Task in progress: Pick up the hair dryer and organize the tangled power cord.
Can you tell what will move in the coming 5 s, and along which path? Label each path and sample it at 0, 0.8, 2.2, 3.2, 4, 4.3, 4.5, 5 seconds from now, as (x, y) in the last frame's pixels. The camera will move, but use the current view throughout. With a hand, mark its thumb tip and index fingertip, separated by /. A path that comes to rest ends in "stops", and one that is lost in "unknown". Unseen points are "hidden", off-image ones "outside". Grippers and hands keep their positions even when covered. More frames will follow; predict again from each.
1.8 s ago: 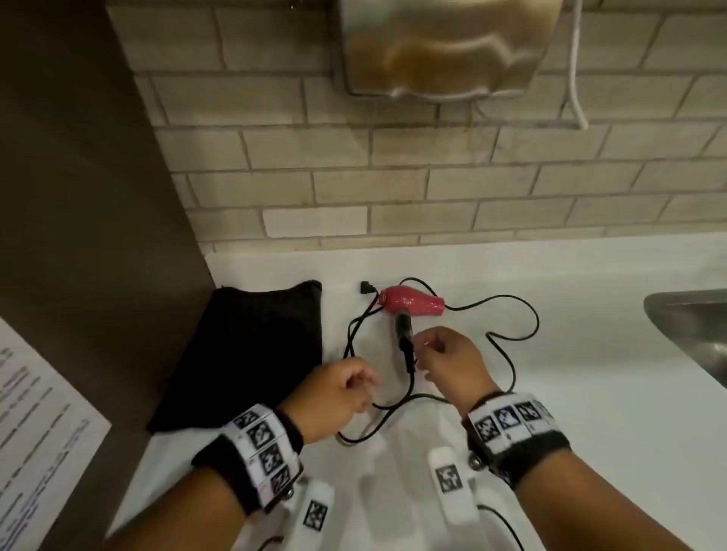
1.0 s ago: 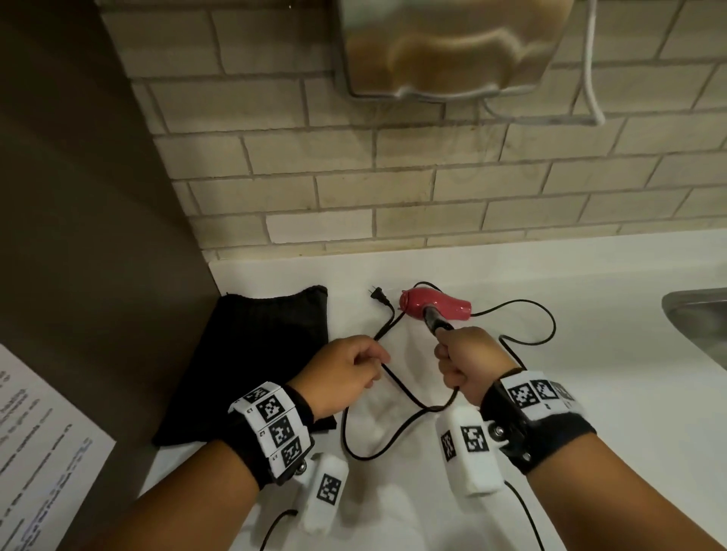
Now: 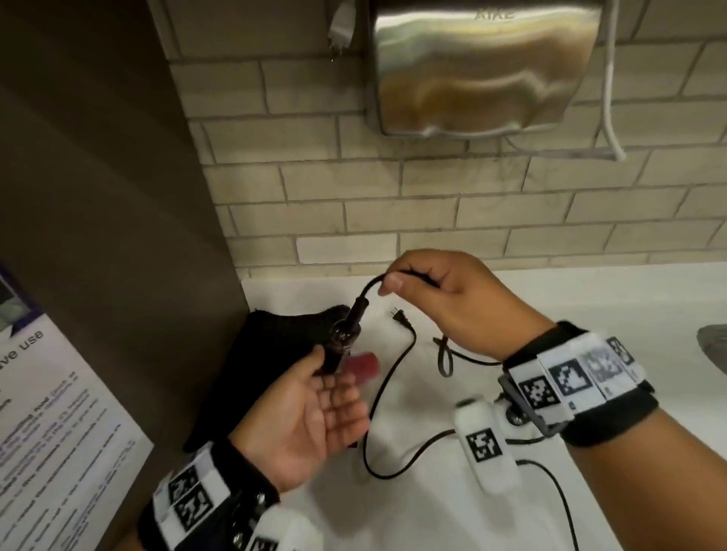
red hair dryer with black cord: (350, 364) (344, 450) (333, 420) (314, 378) (358, 459) (337, 396) (328, 408) (385, 495)
left hand: (329, 346)/(355, 377) (311, 307)/(314, 335) (360, 281)/(386, 320) (340, 269)/(360, 272) (309, 242)/(329, 278) (328, 252)/(357, 266) (360, 284)/(369, 311) (367, 279)/(346, 320)
right hand: (388, 278)/(380, 293) (411, 293)/(412, 323) (364, 325)/(369, 322) (368, 348)/(380, 358) (390, 313)/(375, 308) (367, 356)/(367, 358) (377, 319)/(364, 322) (389, 285)/(385, 286)

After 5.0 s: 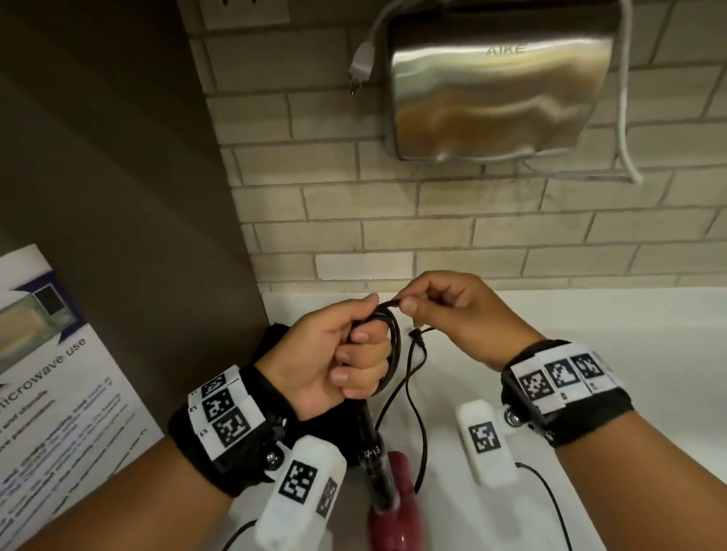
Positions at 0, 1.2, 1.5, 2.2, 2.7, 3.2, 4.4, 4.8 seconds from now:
red hair dryer with black cord: (393, 514) (378, 504) (351, 472) (355, 469) (360, 424) (352, 470) (360, 480) (368, 442)
left hand: (379, 298)/(358, 337) (355, 279)/(343, 327) (310, 257)/(316, 299) (347, 265)/(354, 320) (288, 244)/(309, 278) (390, 285)/(391, 343) (358, 263)/(369, 360) (399, 278)/(382, 352)
right hand: (402, 304)/(398, 305) (410, 291)/(403, 300) (397, 351)/(381, 368) (387, 278)/(390, 283) (396, 374)/(383, 366) (376, 334)/(383, 318) (362, 319)/(373, 298) (373, 322)/(371, 300)

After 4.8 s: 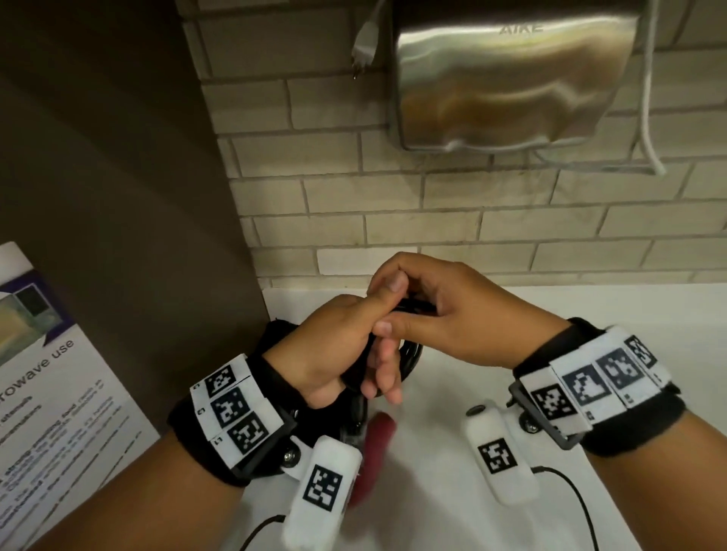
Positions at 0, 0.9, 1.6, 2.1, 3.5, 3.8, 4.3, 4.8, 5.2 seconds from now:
red hair dryer with black cord: (370, 452) (365, 455) (368, 452) (359, 455) (359, 443) (343, 445) (338, 466) (368, 470) (361, 463)
left hand: (405, 277)/(386, 356) (398, 335)/(401, 327) (391, 305)/(397, 316) (379, 319)/(379, 323) (359, 324)/(351, 316) (350, 312)/(341, 321) (361, 315)/(363, 326) (371, 312)/(379, 318) (389, 311)/(391, 321)
right hand: (376, 323)/(374, 300) (403, 302)/(394, 285) (433, 226)/(403, 255) (381, 278)/(387, 314) (402, 333)/(396, 290) (411, 325)/(408, 331) (485, 274)/(483, 269) (406, 328)/(400, 314) (401, 314)/(391, 310)

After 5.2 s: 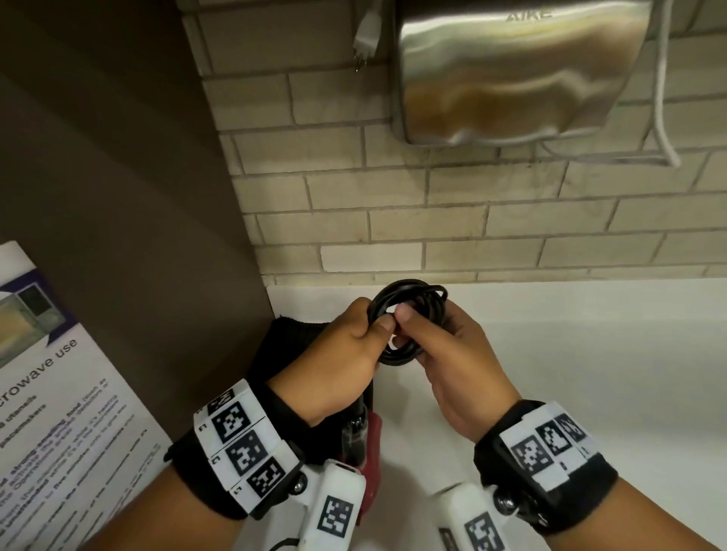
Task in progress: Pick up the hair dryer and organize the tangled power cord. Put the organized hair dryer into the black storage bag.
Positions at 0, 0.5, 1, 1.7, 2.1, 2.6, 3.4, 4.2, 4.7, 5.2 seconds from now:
red hair dryer with black cord: (366, 462) (386, 457) (413, 462) (409, 462) (434, 428) (428, 428) (435, 421) (429, 414) stops
black fabric storage bag: (286, 352) (286, 352) (286, 352) (286, 352) (286, 352) (286, 352) (286, 352) (286, 352) (286, 352) (307, 402)
left hand: (393, 309)/(395, 319) (394, 322)/(398, 337) (390, 327)/(401, 327) (381, 309)/(396, 315) (402, 302)/(414, 306) (409, 286)/(421, 294) (346, 398)/(356, 401) (319, 391)/(328, 392) (304, 383)/(308, 384) (320, 357)/(314, 346)
right hand: (405, 312)/(395, 307) (421, 324)/(419, 303) (425, 323)/(436, 278) (416, 327)/(399, 289) (434, 332)/(446, 282) (438, 320)/(435, 280) (553, 386)/(573, 371) (541, 339)/(531, 336) (327, 417)/(326, 373) (326, 435)/(334, 433)

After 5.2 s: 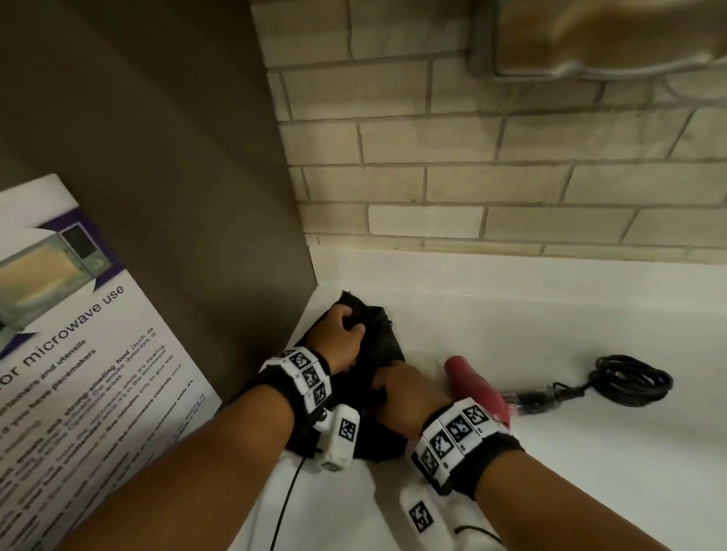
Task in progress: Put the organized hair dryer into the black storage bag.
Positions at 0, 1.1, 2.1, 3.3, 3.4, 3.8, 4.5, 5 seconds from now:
red hair dryer with black cord: (480, 393) (480, 393) (480, 393) (476, 412) (491, 411) (444, 378) (484, 392) hidden
black fabric storage bag: (358, 375) (372, 414) (409, 341) (422, 347) (422, 350) (425, 349) (463, 343) (500, 328)
left hand: (363, 323)/(356, 311) (393, 302)/(378, 313) (366, 330)/(399, 264) (362, 347)/(389, 280) (369, 352)/(390, 289) (395, 380)/(424, 307) (460, 417)/(486, 311) (462, 357)/(442, 248)
right hand: (366, 403)/(374, 402) (387, 320)/(394, 306) (473, 354)/(437, 326) (604, 368)/(585, 379) (626, 362)/(623, 376) (596, 346)/(607, 354) (460, 328)/(431, 340) (453, 315)/(427, 328)

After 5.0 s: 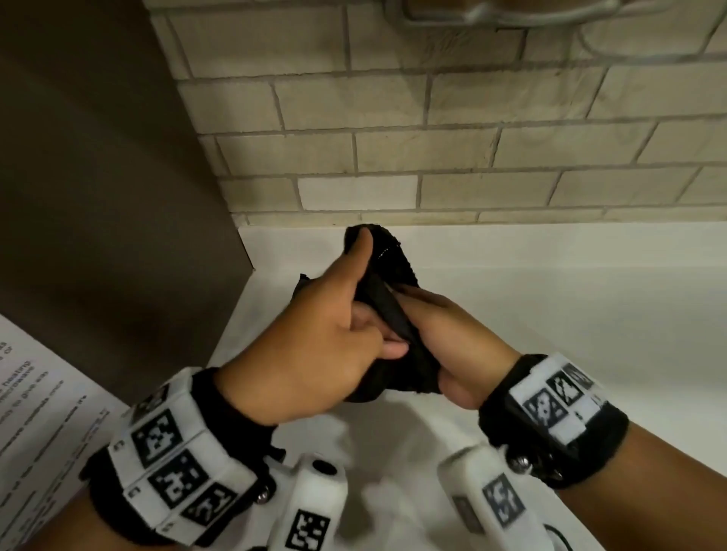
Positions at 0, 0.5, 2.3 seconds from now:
black fabric storage bag: (381, 312) (359, 323) (293, 348)
left hand: (388, 337)/(363, 220) (347, 267)/(313, 291) unknown
right hand: (381, 292)/(356, 308) (429, 231)/(411, 249) (342, 279)/(352, 268)

